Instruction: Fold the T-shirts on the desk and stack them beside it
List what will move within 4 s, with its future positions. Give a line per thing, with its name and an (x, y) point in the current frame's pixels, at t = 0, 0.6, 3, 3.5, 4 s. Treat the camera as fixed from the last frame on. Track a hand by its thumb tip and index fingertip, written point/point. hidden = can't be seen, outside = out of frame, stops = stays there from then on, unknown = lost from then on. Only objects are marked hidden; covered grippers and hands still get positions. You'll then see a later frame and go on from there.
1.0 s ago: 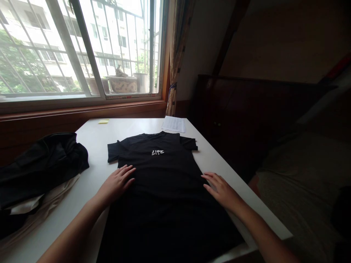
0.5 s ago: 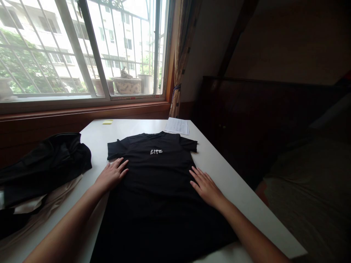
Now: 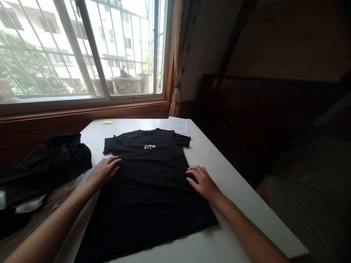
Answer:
black T-shirt with white LIFE print: (150, 178) (150, 180) (154, 184) stops
left hand: (119, 167)/(121, 161) (119, 251)/(124, 230) unknown
right hand: (189, 179)/(186, 175) (212, 219)/(208, 223) (235, 220)/(215, 207) (232, 211)/(225, 214) (214, 197)/(214, 201)

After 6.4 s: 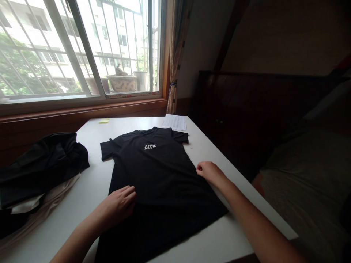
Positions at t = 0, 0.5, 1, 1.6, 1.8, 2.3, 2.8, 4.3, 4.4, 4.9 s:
left hand: (133, 201)/(135, 204) (132, 208)/(136, 210) (130, 210)/(135, 212) (137, 203)/(142, 200) (138, 197)/(143, 183) (135, 207)/(141, 186) (140, 201)/(145, 182) (112, 197)/(119, 180) (107, 200)/(118, 181) (105, 207)/(117, 187)
right hand: (198, 170)/(197, 172) (204, 172)/(202, 172) (196, 165)/(195, 166) (197, 164)/(198, 166) (200, 180)/(202, 175) (213, 192)/(213, 187) (183, 166)/(181, 157) (192, 155)/(189, 153) (191, 155)/(189, 153) (189, 157)/(188, 154)

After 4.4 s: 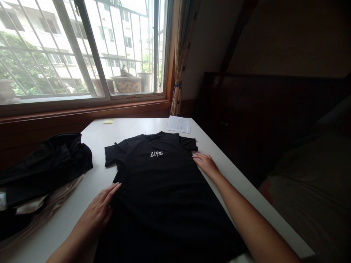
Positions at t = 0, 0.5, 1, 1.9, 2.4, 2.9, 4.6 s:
black T-shirt with white LIFE print: (160, 189) (159, 190) (159, 190) (158, 192) (159, 192) (159, 192) (158, 198)
left hand: (109, 204)/(121, 185) (106, 212)/(120, 191) (108, 212)/(114, 194) (133, 224)/(143, 210) (128, 225)/(138, 213) (136, 170)/(131, 160) (125, 260)/(131, 231)
right hand: (196, 159)/(193, 157) (193, 161)/(192, 158) (202, 178)/(201, 172) (195, 166)/(196, 168) (199, 162)/(196, 162) (180, 164)/(184, 156) (192, 206)/(187, 188)

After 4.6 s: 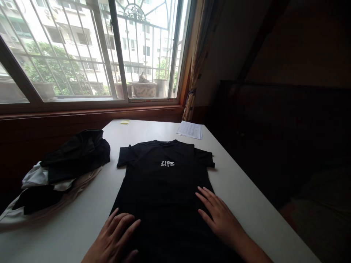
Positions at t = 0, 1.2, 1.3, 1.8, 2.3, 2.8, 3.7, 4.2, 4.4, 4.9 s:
black T-shirt with white LIFE print: (167, 197) (162, 214) (162, 214) (164, 210) stops
right hand: (200, 212)/(195, 193) (211, 203)/(207, 204) (212, 187)/(207, 184) (210, 176)/(210, 177) (214, 193)/(214, 194) (219, 193)/(217, 194) (218, 202)/(218, 203) (220, 202)/(222, 204) (222, 201)/(222, 203) (214, 189)/(213, 186)

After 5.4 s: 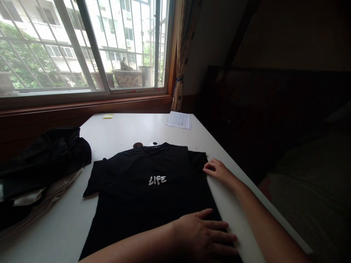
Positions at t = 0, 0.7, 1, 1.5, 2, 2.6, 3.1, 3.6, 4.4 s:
left hand: outside/(237, 252) (197, 228)/(204, 208) unknown
right hand: (204, 170)/(205, 171) (188, 167)/(186, 157) (190, 164)/(187, 155) (199, 158)/(198, 152) (203, 151)/(204, 151) (203, 147)/(204, 144) (200, 166)/(195, 165) (208, 176)/(205, 178) (211, 183)/(212, 183)

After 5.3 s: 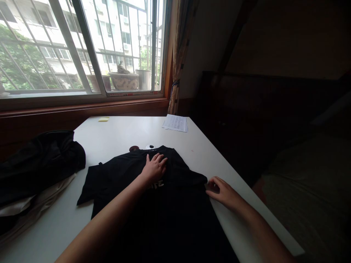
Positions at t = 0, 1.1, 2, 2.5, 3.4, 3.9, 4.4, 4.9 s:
black T-shirt with white LIFE print: (154, 209) (154, 202) stops
left hand: (166, 166)/(168, 159) (180, 148)/(179, 145) (183, 159)/(177, 143) (171, 169)/(179, 157) (173, 156)/(175, 156) (181, 159)/(183, 152) (188, 172)/(194, 165) (184, 165)/(185, 154)
right hand: (209, 191)/(210, 188) (199, 185)/(194, 182) (202, 183)/(196, 180) (200, 186)/(195, 184) (201, 181)/(201, 184) (200, 180)/(201, 184) (201, 181)/(202, 184) (200, 181)/(200, 183)

